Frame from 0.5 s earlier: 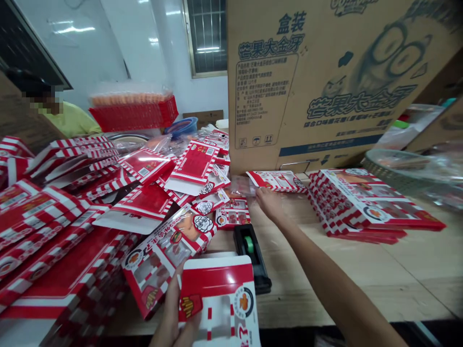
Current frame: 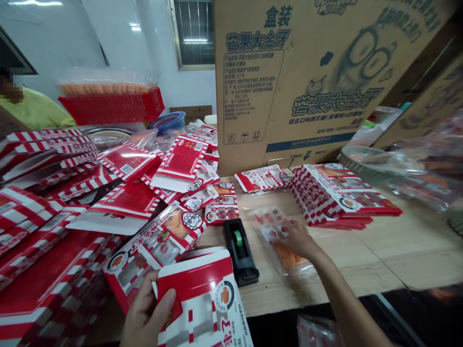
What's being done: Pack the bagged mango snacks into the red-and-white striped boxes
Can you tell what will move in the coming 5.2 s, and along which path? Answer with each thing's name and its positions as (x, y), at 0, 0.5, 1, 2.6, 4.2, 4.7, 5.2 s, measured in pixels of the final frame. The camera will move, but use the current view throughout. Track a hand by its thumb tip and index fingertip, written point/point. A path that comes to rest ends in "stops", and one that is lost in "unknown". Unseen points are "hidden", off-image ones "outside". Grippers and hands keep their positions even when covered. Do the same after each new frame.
red-and-white striped box: (201, 304) (208, 314) (227, 335) (224, 334) hidden (236, 282) (236, 282)
red-and-white striped box: (262, 179) (262, 179) (262, 179) (262, 179) hidden hidden (191, 288)
clear bag of mango snacks: (281, 243) (324, 228) (260, 228) hidden hidden hidden hidden
clear bag of mango snacks: hidden hidden hidden hidden (252, 183) (251, 182) (272, 176)
left hand: (181, 282)/(169, 274) (178, 281)/(182, 280) (189, 286)/(189, 300) (182, 292)/(186, 287) unknown
right hand: (272, 236)/(279, 219) (316, 229)/(320, 231) (276, 229)/(275, 225) (253, 319)/(271, 325) unknown

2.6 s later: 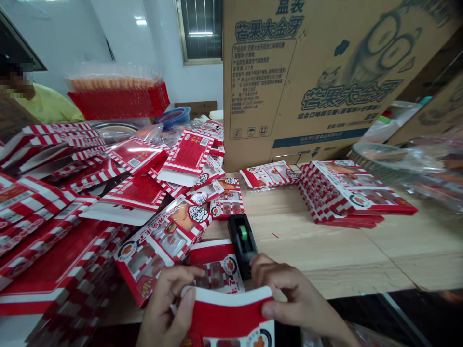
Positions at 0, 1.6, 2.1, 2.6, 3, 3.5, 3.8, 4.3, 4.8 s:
red-and-white striped box: (231, 323) hidden (241, 275) stops
red-and-white striped box: (268, 175) hidden hidden (199, 278) (203, 283) (223, 296) (242, 311) (232, 328) (233, 336)
clear bag of mango snacks: hidden (258, 180) (257, 179) (279, 173) (289, 198) (285, 186) (261, 190) (274, 189) (270, 195)

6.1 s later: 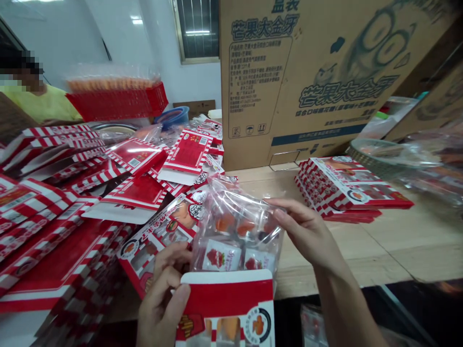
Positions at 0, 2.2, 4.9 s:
red-and-white striped box: (242, 269) (242, 269) (261, 244)
red-and-white striped box: (226, 312) (189, 267) (259, 292)
clear bag of mango snacks: (237, 236) (170, 226) hidden
black tape dispenser: (250, 248) (250, 248) (283, 228)
left hand: (183, 272)/(180, 300) (172, 276)/(145, 249) (227, 330)/(227, 273)
right hand: (269, 211)/(259, 203) (284, 270)/(330, 241) (289, 258)/(307, 246)

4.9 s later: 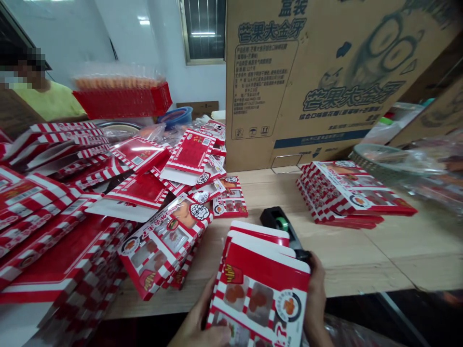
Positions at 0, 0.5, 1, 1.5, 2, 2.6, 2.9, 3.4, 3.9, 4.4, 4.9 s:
red-and-white striped box: (260, 234) (394, 280) (276, 239) (248, 229) (248, 246) (252, 244) (247, 245) (244, 251) (242, 249) (250, 252) (252, 246)
red-and-white striped box: (262, 247) (354, 268) (257, 230) (238, 213) stops
red-and-white striped box: (259, 294) (305, 290) (241, 223) (229, 173) stops
black tape dispenser: (284, 231) (296, 224) stops
left hand: (225, 331)/(227, 275) (251, 272)/(263, 267) (215, 235)/(222, 224) (225, 245)/(207, 224) (205, 243)/(205, 227) (223, 247)/(237, 259) (228, 259)/(237, 247) (226, 275)/(233, 269) (227, 265)/(236, 265) (229, 260)/(231, 264) (230, 259)/(233, 261)

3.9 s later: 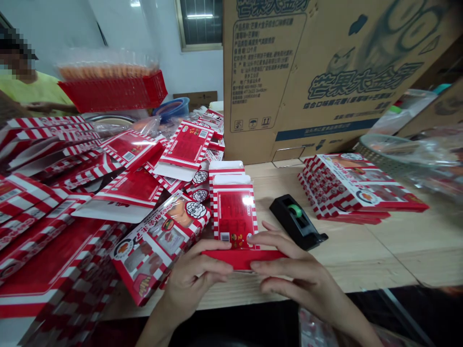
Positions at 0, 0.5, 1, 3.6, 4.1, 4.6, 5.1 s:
red-and-white striped box: (241, 260) (245, 259) (248, 252) (411, 292) (400, 273) (392, 277) (392, 277)
red-and-white striped box: (235, 216) (235, 216) (235, 216) (237, 221) (253, 254) (242, 287) (244, 293)
left hand: (224, 271)/(234, 273) (227, 265)/(229, 271) (228, 263)/(232, 266) (241, 195)/(239, 183) (251, 245)/(255, 245) (181, 271)/(208, 259) (207, 301)/(229, 326)
right hand: (259, 282)/(248, 271) (314, 221)/(313, 227) (323, 245)/(322, 246) (458, 315)/(452, 296) (389, 268)/(389, 256) (287, 296)/(280, 290) (283, 305)/(288, 317)

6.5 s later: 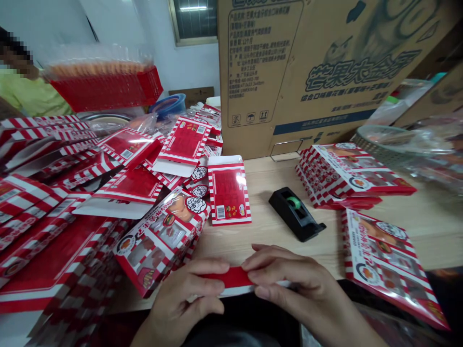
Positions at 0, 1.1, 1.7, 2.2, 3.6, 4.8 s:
red-and-white striped box: (235, 282) (240, 283) (243, 272) (240, 272) (240, 270) (241, 273)
left hand: (220, 307)/(222, 288) (221, 290)/(232, 292) (222, 271)/(230, 270) (221, 273)/(231, 277) (223, 274)/(241, 288) (219, 284)/(235, 282)
right hand: (252, 285)/(246, 287) (284, 316)/(267, 289) (271, 301)/(270, 279) (285, 285)/(283, 283) (277, 277)/(273, 273) (322, 223)/(318, 230)

